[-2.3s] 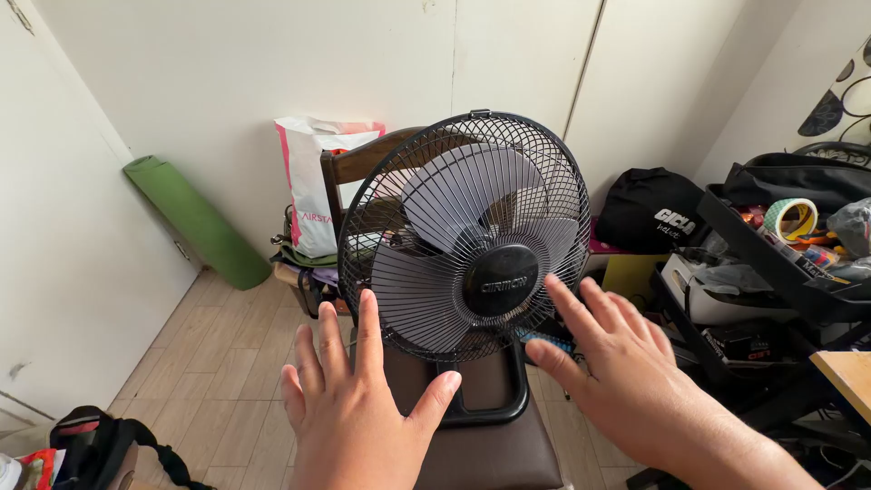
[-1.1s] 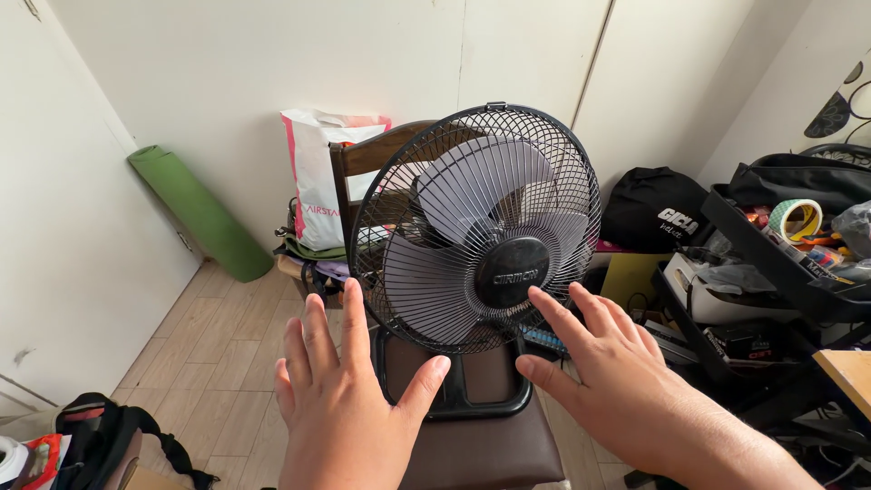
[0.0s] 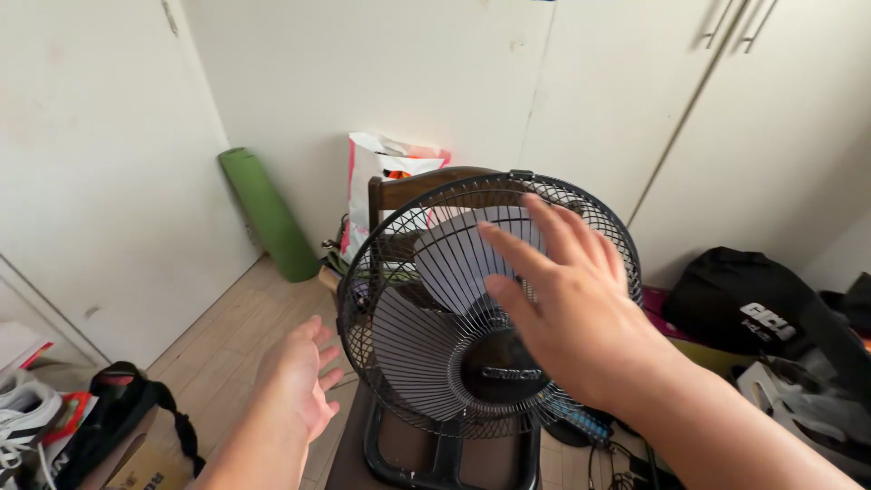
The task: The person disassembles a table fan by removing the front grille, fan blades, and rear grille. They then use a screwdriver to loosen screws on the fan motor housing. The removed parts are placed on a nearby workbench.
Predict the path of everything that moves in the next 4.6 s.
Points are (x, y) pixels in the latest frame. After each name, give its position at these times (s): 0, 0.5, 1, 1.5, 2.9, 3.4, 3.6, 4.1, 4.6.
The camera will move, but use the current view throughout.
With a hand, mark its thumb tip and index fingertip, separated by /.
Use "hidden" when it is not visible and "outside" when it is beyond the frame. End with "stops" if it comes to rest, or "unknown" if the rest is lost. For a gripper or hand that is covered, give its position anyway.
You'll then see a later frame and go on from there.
left hand: (317, 318)/(331, 331) (351, 321)/(356, 355) (339, 301)/(352, 336) (320, 267)/(339, 289) (523, 411)/(469, 296) (518, 401)/(486, 304) (517, 405)/(487, 307) (528, 409)/(493, 310) (529, 411)/(495, 313)
right hand: (491, 283)/(485, 225) (391, 345)/(352, 248) (369, 343)/(351, 232) (363, 343)/(345, 231) (626, 325)/(609, 329) (617, 306)/(612, 325) (617, 304)/(612, 322) (622, 307)/(615, 324) (623, 326)/(608, 328)

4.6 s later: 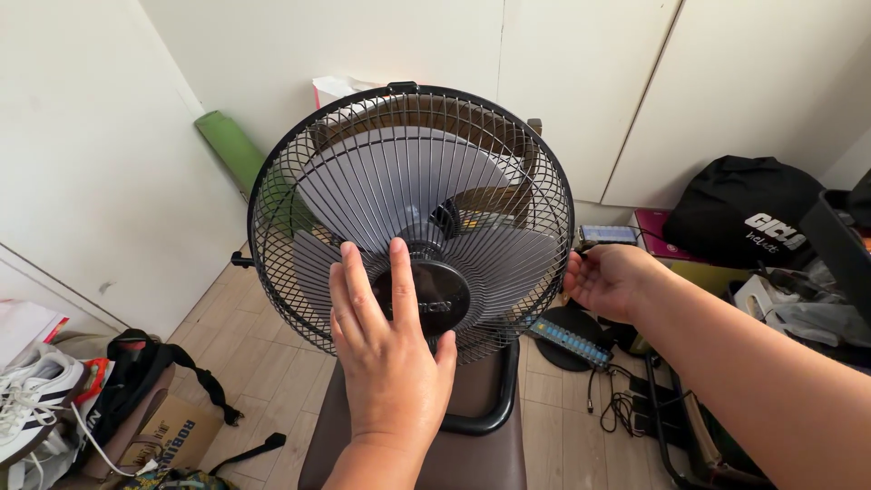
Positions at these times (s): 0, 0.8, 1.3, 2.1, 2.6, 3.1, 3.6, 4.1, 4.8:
black wire front fan grille: (416, 248) (416, 248) (416, 248) (416, 248) (416, 248) (392, 250) stops
left hand: (453, 334)/(394, 236) (331, 312)/(258, 314) (338, 298)/(267, 259) (334, 296)/(274, 262) (327, 306)/(276, 270) (325, 313)/(288, 282) (315, 317)/(294, 293) (325, 317)/(275, 303) (318, 318)/(256, 312)
right hand: (590, 252)/(573, 255) (546, 320)/(515, 326) (478, 363)/(451, 358) (446, 364)/(440, 357) (470, 365)/(460, 361) (577, 270)/(545, 278) (568, 263)/(527, 279) (564, 274)/(533, 281) (573, 259)/(541, 275)

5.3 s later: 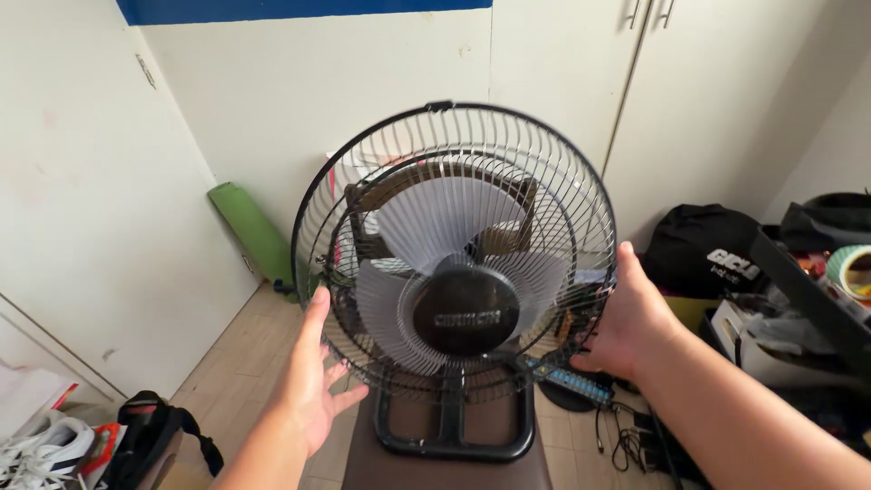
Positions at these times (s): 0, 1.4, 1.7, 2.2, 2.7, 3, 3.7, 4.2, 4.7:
black wire front fan grille: (457, 269) outside outside outside outside outside outside hidden hidden
left hand: (319, 291)/(312, 322) (385, 329)/(435, 330) (528, 387)/(541, 311) outside outside outside outside (689, 391)/(673, 374) (393, 267)/(400, 256)
right hand: (623, 243)/(561, 285) outside outside unknown

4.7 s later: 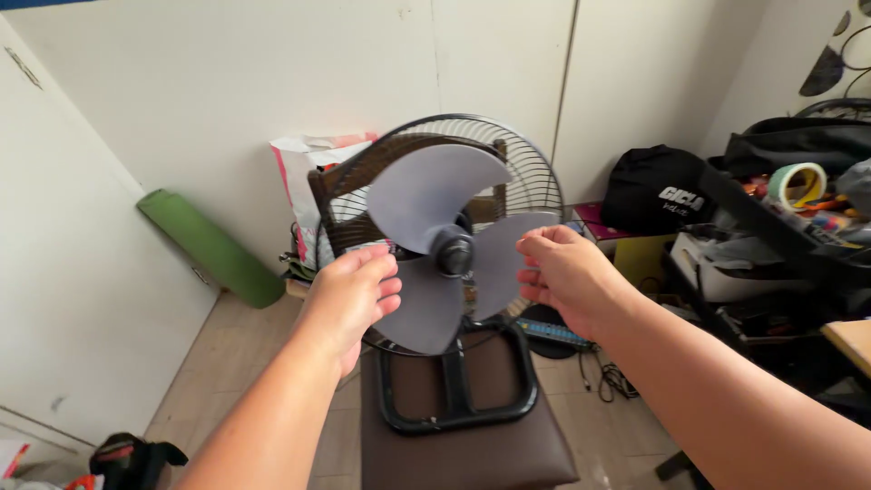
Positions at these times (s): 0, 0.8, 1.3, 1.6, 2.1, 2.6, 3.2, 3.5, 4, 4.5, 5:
translucent grey three-blade fan propeller: (450, 249) (438, 242) (435, 245) (436, 242) (438, 249) (434, 243) stops
left hand: (390, 262)/(391, 249) (386, 219)/(392, 238) (382, 225)/(393, 241) (376, 235)/(388, 245) (395, 241)/(399, 251) (388, 246)/(396, 250) (386, 253)/(395, 256) stops
right hand: (522, 242)/(523, 243) (455, 250)/(487, 260) (457, 250)/(481, 268) (452, 251)/(485, 258) (471, 251)/(485, 267) (446, 265)/(471, 244) (459, 251)/(484, 253) (452, 255)/(488, 249) (447, 273)/(478, 247) (449, 276)/(472, 248) (443, 269)/(479, 243)

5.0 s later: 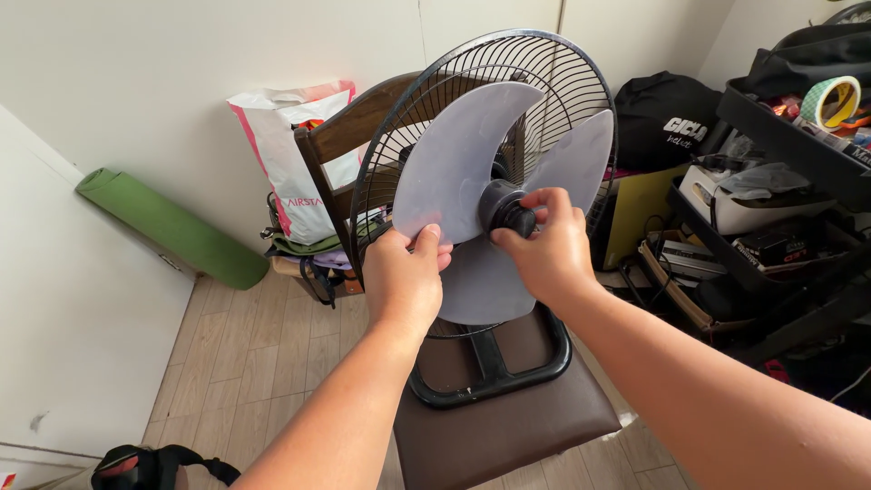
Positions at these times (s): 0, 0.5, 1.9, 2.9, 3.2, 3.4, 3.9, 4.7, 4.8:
round black blade cap nut: (517, 220) (517, 223) (521, 238) outside outside outside outside hidden hidden
left hand: (432, 226)/(437, 226) (434, 230)/(439, 229) (430, 227)/(434, 230) outside outside outside outside (546, 235)/(545, 244) (496, 245)/(495, 252)
right hand: (494, 237)/(531, 201) (539, 217)/(528, 231) (536, 223)/(526, 243) outside outside outside outside (603, 211)/(611, 184) (568, 217)/(585, 189)

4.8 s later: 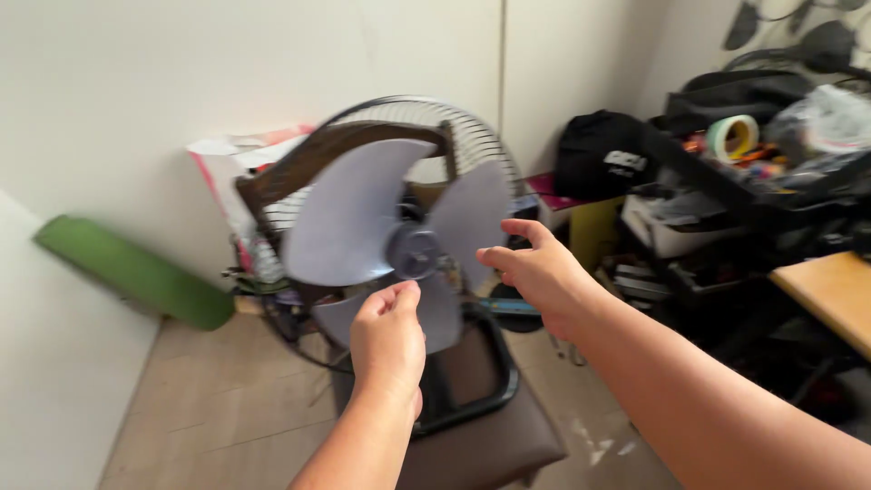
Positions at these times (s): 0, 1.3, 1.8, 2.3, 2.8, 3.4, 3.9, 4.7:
translucent grey three-blade fan propeller: (411, 250) (440, 261) (479, 248) (548, 286) (594, 273) outside outside outside
left hand: (415, 283)/(419, 288) (287, 270)/(294, 241) (285, 273)/(250, 228) (339, 227)/(339, 203) (443, 182)/(484, 188) (826, 263)/(800, 239) outside outside
right hand: (481, 254)/(505, 226) (417, 276)/(472, 239) (472, 245)/(510, 226) (592, 287)/(536, 280) (602, 266)/(618, 250) outside outside outside

